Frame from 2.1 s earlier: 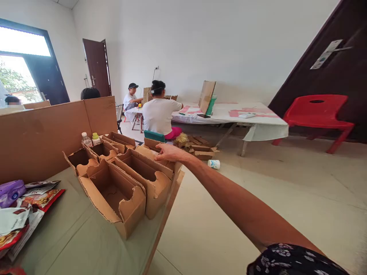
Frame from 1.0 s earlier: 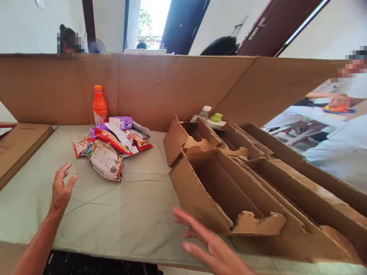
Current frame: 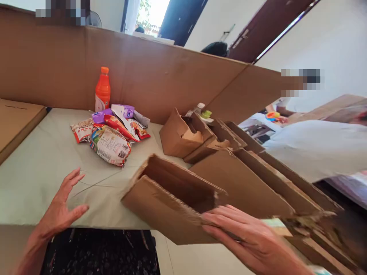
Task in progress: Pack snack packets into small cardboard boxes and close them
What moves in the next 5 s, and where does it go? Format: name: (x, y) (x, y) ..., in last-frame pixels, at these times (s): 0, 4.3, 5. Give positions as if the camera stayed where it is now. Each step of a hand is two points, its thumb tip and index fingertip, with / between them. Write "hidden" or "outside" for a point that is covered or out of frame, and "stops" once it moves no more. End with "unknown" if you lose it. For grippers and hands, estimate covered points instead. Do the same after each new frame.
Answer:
small cardboard box: (172, 200) (125, 148) (128, 151)
large multicolored snack bag: (110, 146) (110, 146) (178, 173)
right hand: (204, 221)/(196, 221) (159, 157)/(148, 152) (186, 184)/(179, 177)

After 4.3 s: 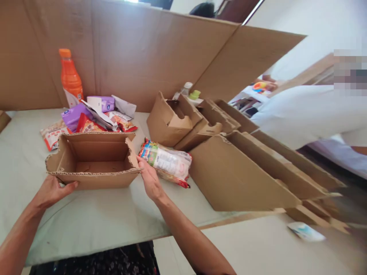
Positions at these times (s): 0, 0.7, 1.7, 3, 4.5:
large multicolored snack bag: (166, 163) (166, 171) (161, 223) (115, 240) (204, 48)
right hand: (140, 162)/(130, 155) (176, 184)/(168, 177) (188, 235)/(186, 220) (140, 249)/(132, 219) (181, 118)/(177, 115)

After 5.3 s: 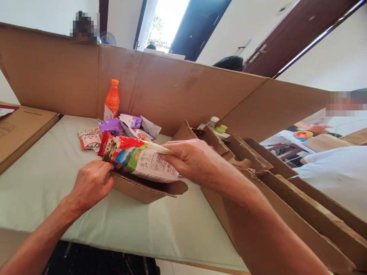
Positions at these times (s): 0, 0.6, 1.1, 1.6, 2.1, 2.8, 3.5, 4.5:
small cardboard box: (142, 185) (133, 171) (136, 173) (140, 169) (141, 170) (142, 166) (141, 169) (133, 184)
large multicolored snack bag: (140, 159) (128, 168) (130, 169) (138, 164) (138, 164) (138, 164) hidden hidden
left hand: (107, 172)/(112, 170) (110, 173)/(113, 176) (109, 175)/(114, 176) (108, 174)/(110, 157) (119, 172)/(124, 158) (116, 166)/(118, 152) (117, 163)/(122, 157) (113, 209)/(120, 183)
right hand: (163, 153)/(177, 168) (144, 168)/(139, 170) (129, 164)/(124, 165) (179, 154)/(171, 156) (174, 166)/(159, 164) (165, 153)/(157, 148) (159, 179)/(150, 165) (156, 192)/(148, 177)

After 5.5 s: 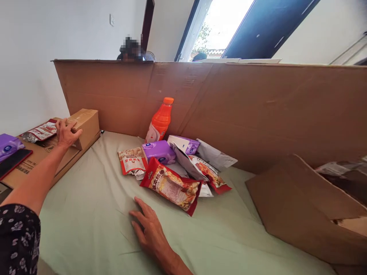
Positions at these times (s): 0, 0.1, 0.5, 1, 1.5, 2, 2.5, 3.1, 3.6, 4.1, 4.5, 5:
small cardboard box: (83, 128) (84, 126) (102, 121) stops
small cardboard box: (304, 208) (304, 208) (304, 208) (320, 199) outside outside outside outside outside outside outside outside
red snack packet: (171, 186) (171, 186) (171, 186) (171, 186) (171, 186) (171, 186) (171, 186) (171, 186) (169, 188) (167, 187) hidden outside
right hand: (135, 222)/(128, 215) (135, 222)/(128, 215) (135, 216)/(130, 206) (318, 186)/(351, 179) unknown

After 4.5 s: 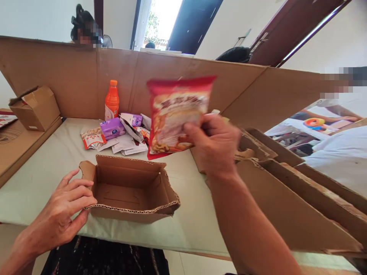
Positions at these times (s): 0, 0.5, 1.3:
red snack packet: (178, 116) (125, 179) (120, 192)
right hand: (184, 126)/(187, 129) (139, 180)/(144, 187) (135, 205)/(139, 192)

